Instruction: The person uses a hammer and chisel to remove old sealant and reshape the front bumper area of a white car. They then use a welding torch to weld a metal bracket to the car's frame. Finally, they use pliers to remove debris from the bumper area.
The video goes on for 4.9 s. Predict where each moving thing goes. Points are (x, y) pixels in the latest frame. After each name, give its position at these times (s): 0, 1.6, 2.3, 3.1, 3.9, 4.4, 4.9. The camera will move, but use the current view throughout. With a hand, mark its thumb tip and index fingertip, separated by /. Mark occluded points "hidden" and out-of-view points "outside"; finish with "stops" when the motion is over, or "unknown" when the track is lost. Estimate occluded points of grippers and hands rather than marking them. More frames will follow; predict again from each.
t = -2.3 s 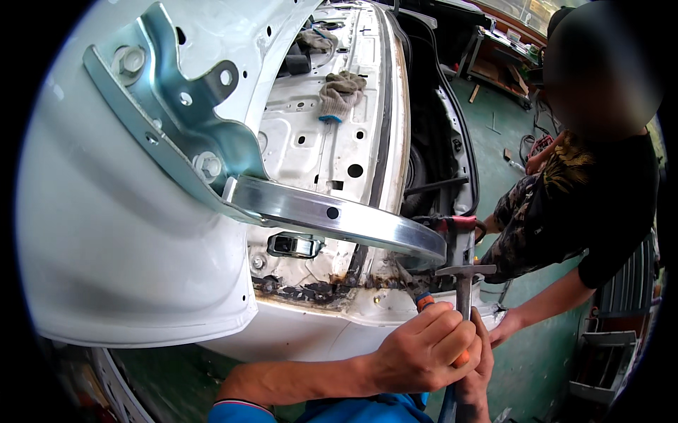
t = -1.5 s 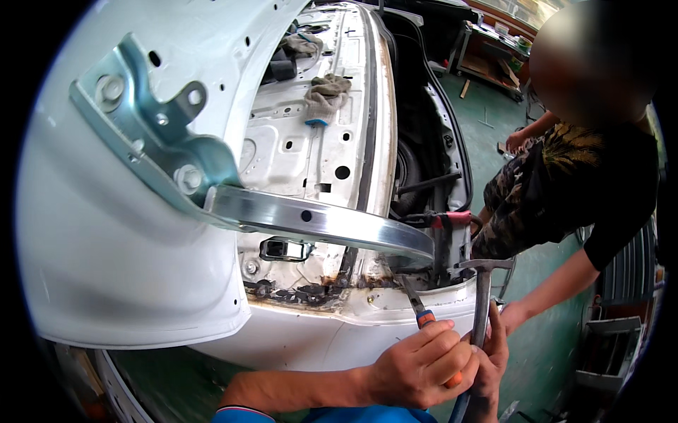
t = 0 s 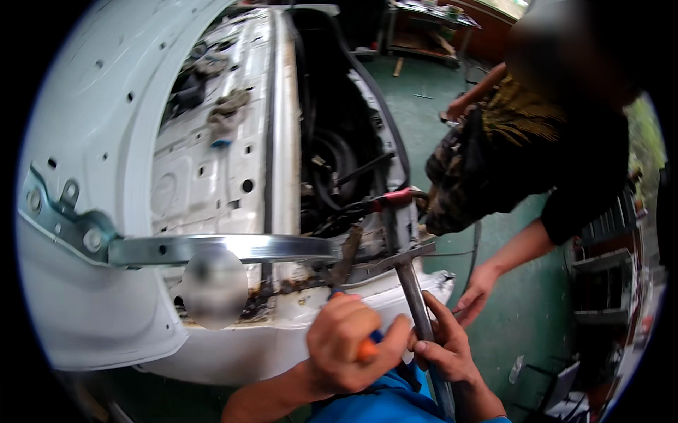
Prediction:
steel body hammer with dark handle: (414, 296) (459, 260) (454, 190) (464, 238) (430, 287) (393, 273) (386, 275)
orange and blue needle-nose pliers: (341, 299) (449, 325) (517, 344) (368, 319) (340, 296) stops
left hand: (392, 334)/(403, 326) (451, 325)/(436, 324) (530, 302)/outside (440, 332)/(455, 318) (410, 332)/(410, 325) (408, 328)/(410, 322) (407, 339)/(408, 325)
right hand: (418, 346)/(426, 292) (474, 285)/(453, 271) (469, 204)/(452, 200) (471, 262)/(455, 242) (435, 319)/(425, 291) (404, 312)/(393, 290) (394, 315)/(391, 291)

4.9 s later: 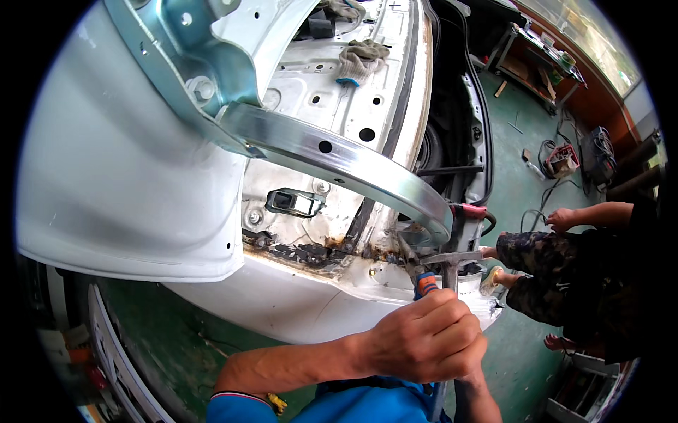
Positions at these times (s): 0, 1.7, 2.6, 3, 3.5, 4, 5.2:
steel body hammer with dark handle: (450, 278) (453, 279) (474, 281) (449, 285) (480, 281) (456, 303) (483, 292)
orange and blue needle-nose pliers: (425, 282) (425, 280) (424, 281) (431, 281) (428, 279) (425, 291) (447, 293)
left hand: (467, 348)/(484, 334) (471, 342)/(483, 337) (474, 334)/(482, 334) (477, 332)/(488, 333) (470, 330)/(483, 331) (463, 340)/(477, 351) (495, 338)/(507, 327)
right hand: (441, 320)/(447, 296) (443, 325)/(445, 301) (462, 314)/(457, 294) (444, 320)/(441, 298) (464, 310)/(461, 290) (451, 334)/(445, 309) (484, 321)/(472, 298)

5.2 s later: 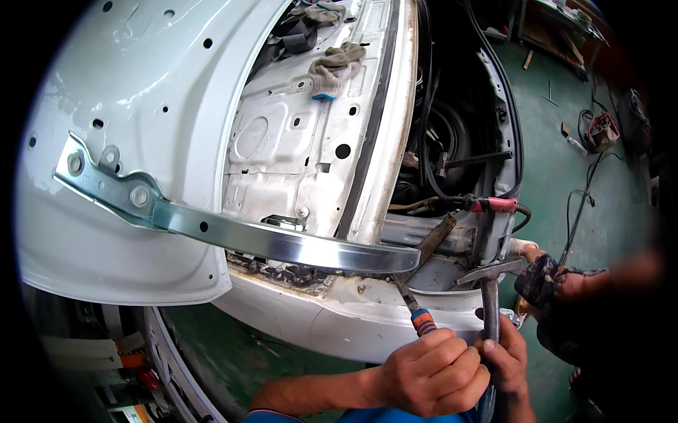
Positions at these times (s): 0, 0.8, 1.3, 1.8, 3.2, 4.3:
steel body hammer with dark handle: (490, 309) (483, 301) (515, 301) (502, 326) (554, 284) (436, 206)
orange and blue needle-nose pliers: (422, 319) (413, 324) (404, 381) outside (491, 392) hidden
left hand: (473, 374)/(483, 367) (464, 381)/(469, 377) outside outside (448, 397)/(435, 381) (532, 368)/(535, 364)
right hand: (486, 343)/(480, 314) (474, 335)/(469, 310) (503, 335)/(505, 303) (490, 337)/(494, 321) (555, 307)/(548, 293) (448, 195)/(440, 173)

